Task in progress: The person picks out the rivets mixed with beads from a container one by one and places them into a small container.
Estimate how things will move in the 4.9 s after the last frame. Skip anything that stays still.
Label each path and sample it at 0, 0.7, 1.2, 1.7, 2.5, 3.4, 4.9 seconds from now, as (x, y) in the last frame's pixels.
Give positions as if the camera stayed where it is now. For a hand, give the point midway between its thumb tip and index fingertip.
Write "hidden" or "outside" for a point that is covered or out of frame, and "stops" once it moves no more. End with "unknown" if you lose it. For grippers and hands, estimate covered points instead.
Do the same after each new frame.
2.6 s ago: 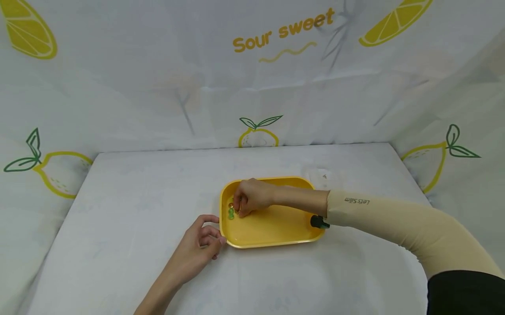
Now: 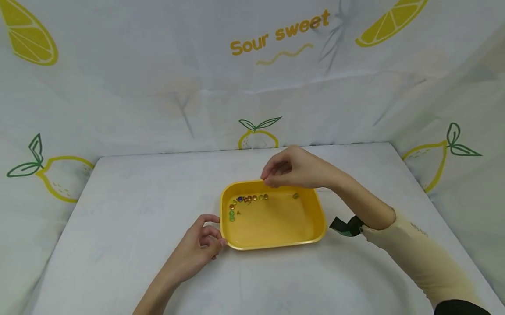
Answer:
small metal rivet: (264, 181) (293, 168) (311, 163) (323, 160) (326, 165) (327, 166) hidden
right hand: (272, 184) (301, 171) (319, 164) (332, 161) (334, 165) (334, 166) (322, 164)

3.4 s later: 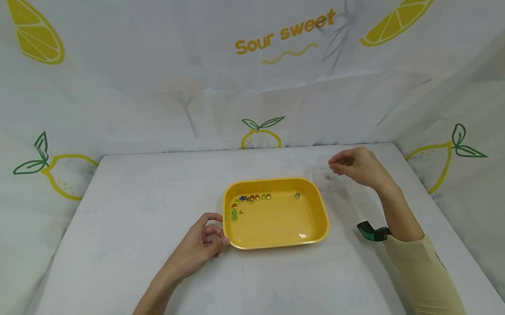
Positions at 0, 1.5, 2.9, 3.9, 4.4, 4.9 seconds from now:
right hand: (337, 167) (325, 164) (272, 182) (248, 201) (246, 208) (247, 212)

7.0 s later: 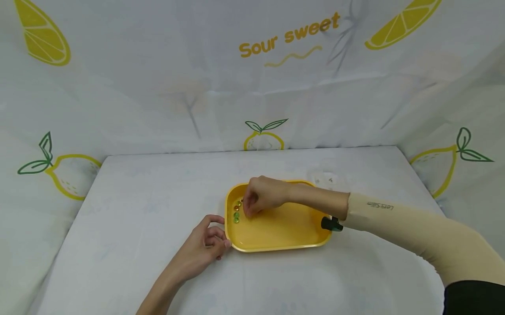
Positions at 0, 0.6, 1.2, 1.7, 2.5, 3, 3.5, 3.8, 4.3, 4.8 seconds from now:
small metal rivet: (247, 215) (245, 205) (252, 198) (266, 189) (305, 169) (322, 167) (331, 167) stops
right hand: (253, 216) (251, 207) (259, 201) (274, 194) (314, 172) (331, 168) (340, 166) stops

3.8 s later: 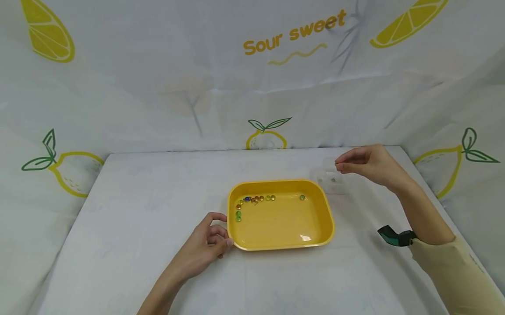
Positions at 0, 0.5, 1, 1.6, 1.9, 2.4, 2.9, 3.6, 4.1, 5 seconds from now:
right hand: (345, 166) (346, 167) (344, 169) (342, 169) (342, 170) (340, 168) (339, 167) (332, 164) (316, 167) (277, 186)

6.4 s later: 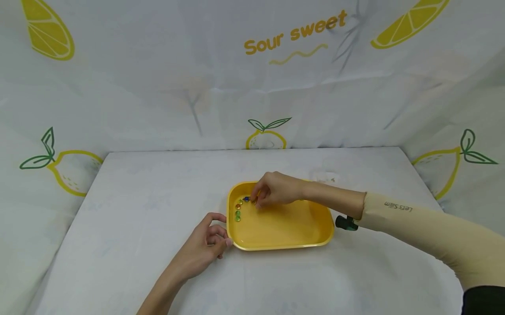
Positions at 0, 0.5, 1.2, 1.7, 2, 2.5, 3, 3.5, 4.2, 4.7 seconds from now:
small metal rivet: hidden hidden hidden hidden hidden (262, 216) (261, 206) (264, 199) (276, 185) (298, 172)
right hand: (260, 206) (261, 206) (266, 213) (266, 217) (267, 218) (267, 218) (268, 208) (271, 201) (285, 188) (307, 175)

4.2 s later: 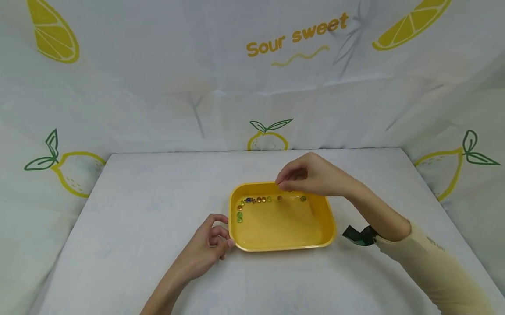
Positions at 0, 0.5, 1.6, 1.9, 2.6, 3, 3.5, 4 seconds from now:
small metal rivet: (278, 186) (300, 173) (338, 159) (341, 160) (341, 162) (342, 163) (339, 165) hidden
right hand: (287, 189) (308, 176) (347, 159) (350, 161) (351, 163) (351, 164) (347, 167) (348, 167)

